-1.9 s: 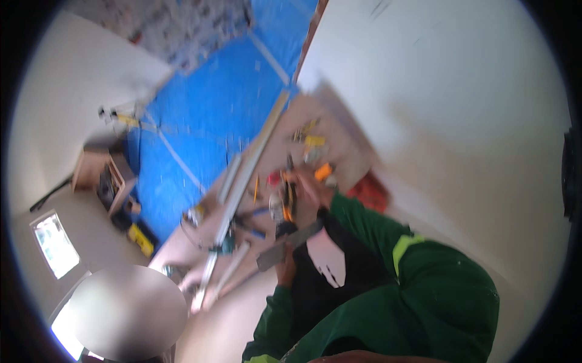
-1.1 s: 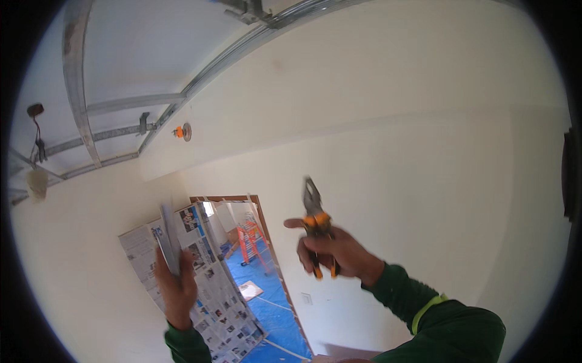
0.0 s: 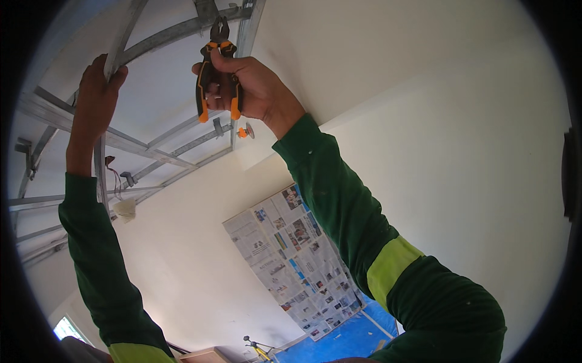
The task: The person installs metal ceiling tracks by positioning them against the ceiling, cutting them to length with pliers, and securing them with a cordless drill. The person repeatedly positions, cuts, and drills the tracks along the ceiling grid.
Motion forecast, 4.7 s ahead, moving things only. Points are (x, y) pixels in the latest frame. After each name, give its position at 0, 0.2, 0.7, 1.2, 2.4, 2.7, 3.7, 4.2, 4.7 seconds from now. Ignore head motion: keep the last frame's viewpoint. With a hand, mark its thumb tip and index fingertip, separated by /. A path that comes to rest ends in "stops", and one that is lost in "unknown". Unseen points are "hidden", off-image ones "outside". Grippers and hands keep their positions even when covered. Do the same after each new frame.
orange and black pliers: (219, 58) (223, 59) (198, 58) (200, 73) (213, 69) (215, 70) (184, 70) (339, 311) outside
short galvanized metal track: (111, 69) (107, 81) (113, 81) (111, 82) (105, 101) (106, 104) (98, 103) (206, 279) outside
left hand: (121, 66)/(112, 56) (122, 61)/(115, 61) (125, 56)/(117, 53) (124, 59)/(116, 54) (118, 76)/(117, 73) (118, 78)/(118, 71) (113, 69)/(108, 64) (222, 287)/(220, 273) outside
right hand: (215, 47)/(208, 61) (221, 45)/(210, 64) (191, 48)/(184, 63) (186, 67)/(179, 84) (210, 55)/(196, 71) (205, 57)/(197, 74) (171, 72)/(168, 81) (338, 319)/(338, 319) outside

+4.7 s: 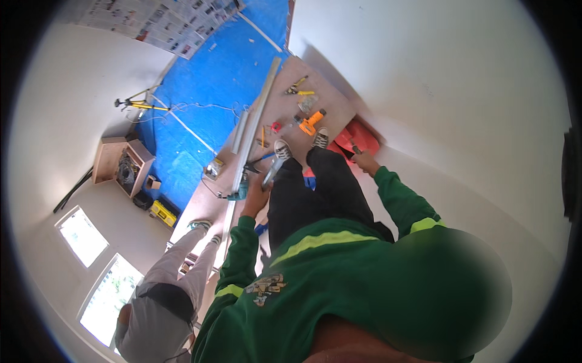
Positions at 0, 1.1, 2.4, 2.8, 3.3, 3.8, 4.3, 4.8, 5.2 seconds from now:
orange and black pliers: (356, 152) (280, 118) hidden hidden hidden hidden hidden hidden hidden
short galvanized metal track: (272, 172) (278, 183) hidden hidden hidden hidden hidden hidden hidden
orange cordless drill: (308, 125) (305, 123) (456, 177) (475, 246) (461, 297) (466, 288) (481, 266) (490, 236) (476, 231)
left hand: (270, 182)/(265, 173) (279, 184)/(278, 172) unknown
right hand: (352, 156)/(354, 158) (315, 125)/(310, 118) (426, 176)/(449, 147) (457, 231)/(485, 227) (449, 282)/(467, 272) (453, 256)/(467, 254) (465, 228)/(472, 224) (471, 231)/(490, 225) (457, 190)/(457, 182)

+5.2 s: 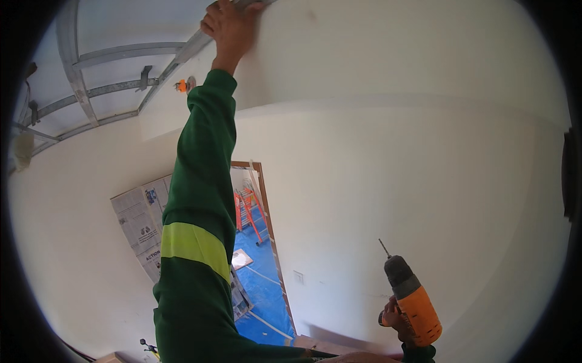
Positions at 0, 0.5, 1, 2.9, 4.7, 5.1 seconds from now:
short galvanized metal track: (227, 14) (211, 29) outside outside outside outside
orange cordless drill: (414, 306) (429, 304) (415, 304) (426, 278) (385, 259) (405, 260)
left hand: (252, 0)/outside outside outside outside outside (206, 6)/outside
right hand: (386, 310)/(386, 307) (403, 317)/(411, 299) (392, 313)/(401, 299) (395, 265)/(391, 263) (383, 253)/(370, 253) (390, 273)/(389, 258)

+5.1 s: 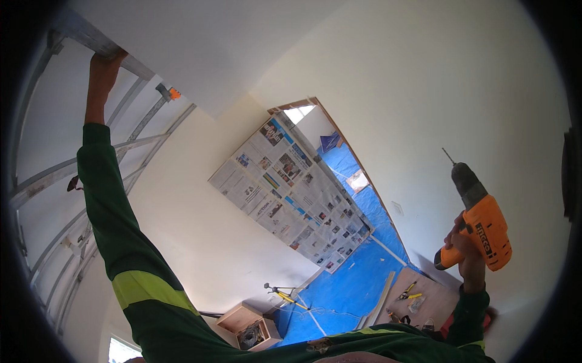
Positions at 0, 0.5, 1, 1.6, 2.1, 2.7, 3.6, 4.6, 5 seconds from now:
short galvanized metal track: (100, 44) (96, 51) (111, 4) outside outside outside hidden hidden hidden
orange cordless drill: (481, 223) (482, 227) (479, 220) (496, 233) (487, 310) (295, 192) hidden hidden hidden
left hand: (127, 49)/(121, 46) (117, 46)/(112, 45) (132, 26)/(127, 31) (119, 1)/(115, 12) (116, 1)/(90, 32) unknown
right hand: (456, 240)/(462, 214) (459, 242)/(464, 222) (455, 242)/(460, 224) (461, 250)/(473, 228) (423, 288)/(451, 261) (215, 218)/(201, 163) (266, 308)/(185, 304) (102, 313)/(41, 237) (49, 123)/(51, 81)

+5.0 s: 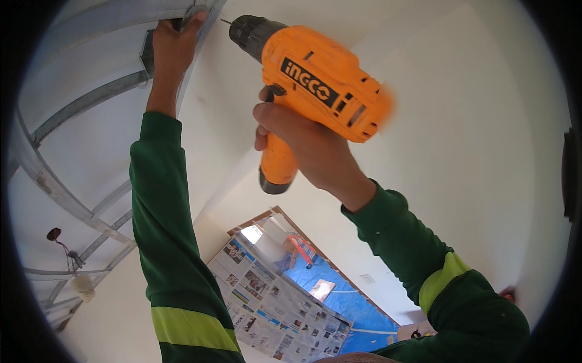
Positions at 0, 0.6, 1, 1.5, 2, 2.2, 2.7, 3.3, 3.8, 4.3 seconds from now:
short galvanized metal track: (191, 36) (173, 73) (174, 81) (164, 132) (169, 84) (169, 85) (169, 84) stops
orange cordless drill: (307, 77) (247, 75) (246, 93) (258, 100) (239, 77) (243, 74) (241, 73) (243, 71) stops
left hand: (205, 15)/(186, 18) (176, 44)/(153, 39) (176, 66)/(157, 50) (169, 76)/(152, 65) (175, 78)/(153, 54) (171, 83)/(139, 66) (174, 82)/(146, 62) (175, 79)/(148, 61) stops
right hand: (260, 117)/(263, 103) (207, 90)/(210, 86) (206, 107)/(207, 99) (210, 97)/(214, 91) (201, 95)/(205, 86) (202, 91)/(207, 84) (205, 87)/(205, 83) (206, 86)/(207, 87) (203, 87)/(207, 86) (206, 85)/(210, 81)

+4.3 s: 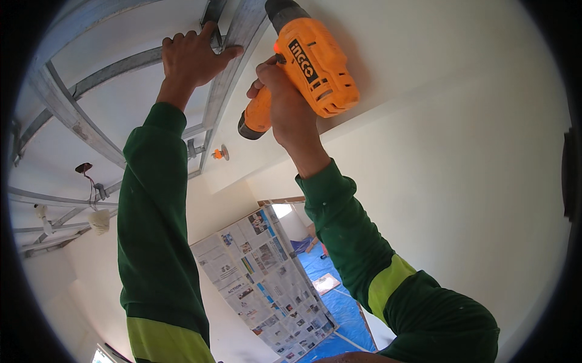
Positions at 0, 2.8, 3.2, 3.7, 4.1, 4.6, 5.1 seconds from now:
orange cordless drill: (308, 64) (350, 76) (312, 60) (312, 60) (313, 60) (314, 60) (301, 49)
left hand: (239, 53)/(210, 28) (237, 71)/(212, 46) (237, 51)/(213, 25) stops
right hand: (261, 72)/(266, 68) (271, 74)/(279, 70) (264, 72)/(272, 66) (262, 70)/(272, 64) (264, 71)/(273, 66) (265, 70)/(272, 65) (257, 60)/(263, 52)

